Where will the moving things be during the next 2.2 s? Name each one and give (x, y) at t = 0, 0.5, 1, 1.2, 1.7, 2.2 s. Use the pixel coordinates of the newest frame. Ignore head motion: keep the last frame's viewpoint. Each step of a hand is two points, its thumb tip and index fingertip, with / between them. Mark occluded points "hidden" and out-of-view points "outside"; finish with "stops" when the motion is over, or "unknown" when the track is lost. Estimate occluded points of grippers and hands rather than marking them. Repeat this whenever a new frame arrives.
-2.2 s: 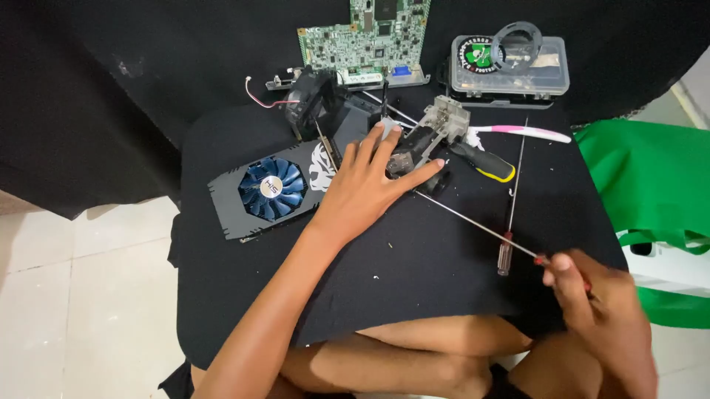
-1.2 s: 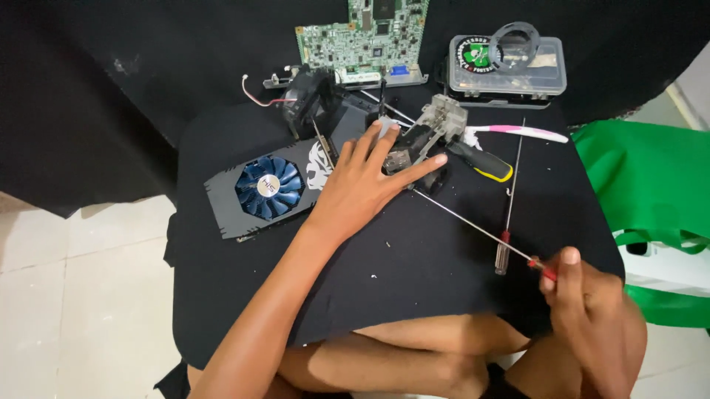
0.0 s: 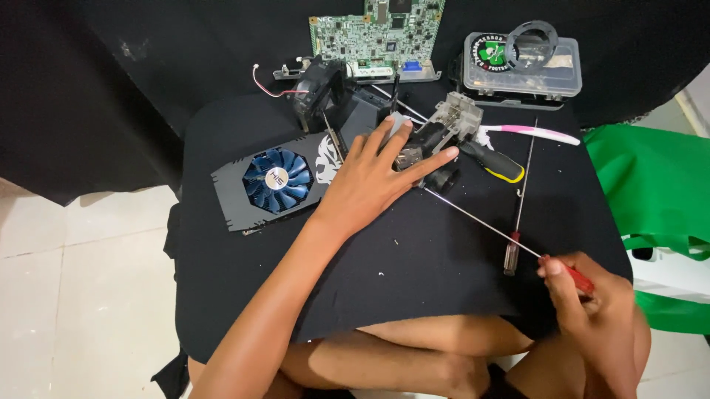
left hand: (408, 166)/(448, 152) (413, 180)/(419, 129) stops
right hand: (554, 261)/(542, 278) (557, 275)/(557, 266) (557, 273)/(553, 264) (556, 259)/(568, 287) (550, 266)/(559, 255) (561, 250)/(560, 283)

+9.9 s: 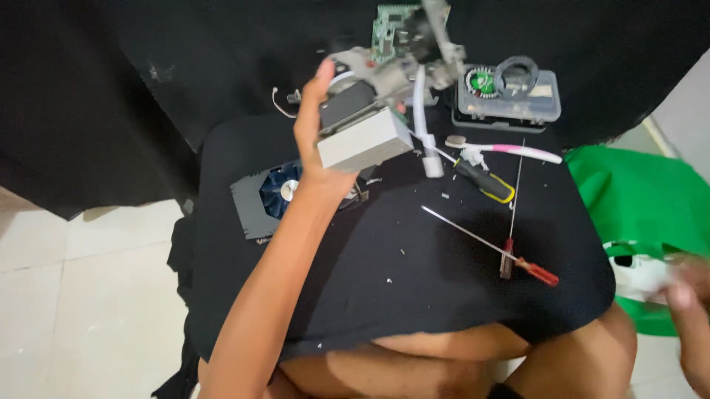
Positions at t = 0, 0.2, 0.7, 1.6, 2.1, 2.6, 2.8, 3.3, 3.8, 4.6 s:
projector lens assembly with heatsink: (377, 98) (420, 123) (427, 141) (434, 159) (441, 157) (442, 156) (438, 156) (443, 160) (446, 168) (462, 162)
left hand: (329, 68)/(370, 63) (384, 89)/(401, 105) (385, 135)/(422, 128) (385, 176)/(410, 150) (399, 178)/(430, 172) (392, 172)/(430, 183) (391, 170)/(426, 176) (395, 167)/(431, 177) (399, 166)/(431, 195) (409, 171)/(433, 168)
right hand: (681, 290)/(658, 284) (533, 150)/(511, 109) (494, 157)/(484, 124) (445, 210)/(461, 163) (459, 190)/(462, 163) (432, 209)/(454, 173) (437, 212)/(445, 169) (502, 178)/(512, 119) (504, 185)/(502, 124) (526, 168)/(524, 123)

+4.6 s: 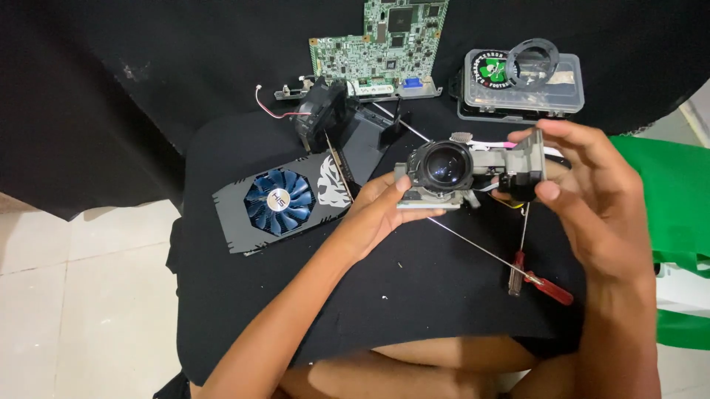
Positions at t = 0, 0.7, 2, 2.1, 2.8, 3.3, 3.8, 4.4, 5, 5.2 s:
projector lens assembly with heatsink: (466, 171) (456, 167) (473, 141) (466, 145) (457, 164) (482, 150) (486, 153) (464, 143) (402, 165) (401, 165)
left hand: (407, 179)/(435, 173) (404, 175)/(417, 142) (408, 172)/(398, 130) (408, 171)/(405, 130) (386, 172)/(405, 124) (408, 173)/(405, 127) (418, 182)/(403, 118) (384, 155)/(379, 94) (343, 127)/(408, 113) (345, 136)/(402, 132)
right hand: (541, 182)/(540, 127) (510, 208)/(537, 132) (547, 157)/(552, 108) (536, 164)/(551, 110) (517, 194)/(543, 131) (557, 156)/(556, 106) (562, 147)/(527, 116) (543, 165)/(547, 115) (469, 224)/(508, 158) (464, 221)/(485, 175)

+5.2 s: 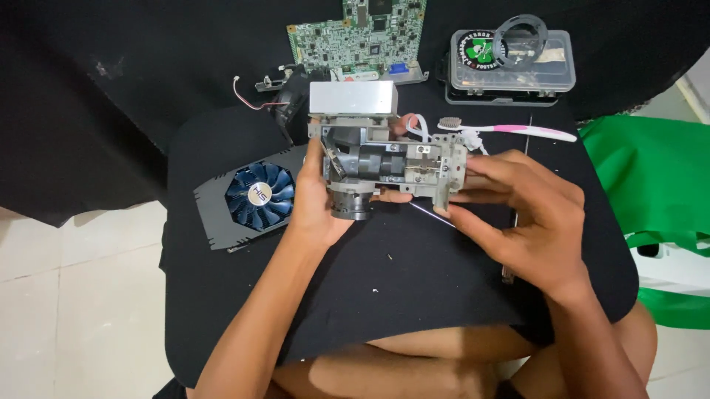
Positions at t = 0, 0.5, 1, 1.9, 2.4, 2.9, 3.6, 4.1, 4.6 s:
projector lens assembly with heatsink: (379, 153) (407, 162) (465, 140) (432, 179) (403, 160) (393, 167) (409, 159) (401, 174) (395, 177)
long screwdriver with solid red handle: (442, 219) (442, 219) (442, 219) (442, 219) (442, 219) (442, 219) (442, 219) (442, 219) (499, 239)
left hand: (322, 126)/(383, 120) (337, 134)/(412, 123) (399, 160)/(383, 184) (425, 198)/(426, 153) (420, 188)/(379, 142) (408, 222)/(383, 137) (326, 143)/(357, 123) (389, 195)/(396, 163) (389, 180)/(391, 161)
right hand: (446, 208)/(464, 159) (452, 217)/(460, 132) (528, 142)/(489, 135) (461, 187)/(456, 143) (410, 236)/(449, 160) (399, 235)/(394, 179) (440, 215)/(417, 178) (444, 212)/(415, 172) (517, 255)/(512, 244)

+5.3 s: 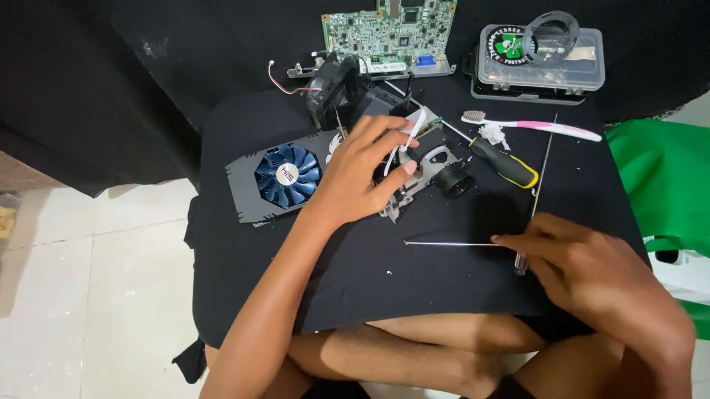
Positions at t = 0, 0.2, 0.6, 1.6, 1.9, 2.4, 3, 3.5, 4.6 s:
long screwdriver with solid red handle: (488, 245) (486, 244) (530, 205) (547, 190) (549, 196) (546, 196) (536, 199) (560, 184) (497, 259)
tiny screw: (406, 243) (405, 243) (431, 186) (441, 163) (432, 170) (423, 166) (415, 160) (441, 128) hidden
left hand: (411, 161)/(415, 148) (410, 162)/(415, 147) (438, 192)/(414, 148) (436, 165)/(442, 156) (422, 172)/(433, 157) (418, 173)/(430, 156) (416, 169)/(428, 156) (407, 155)/(428, 129) (425, 192)/(418, 181)
right hand: (532, 260)/(493, 240) (531, 258)/(493, 240) (561, 230)/(526, 205) (571, 221)/(544, 195) (564, 220)/(538, 194) (561, 225)/(536, 196) (543, 227)/(517, 196) (580, 219)/(551, 189) (516, 286)/(503, 254)

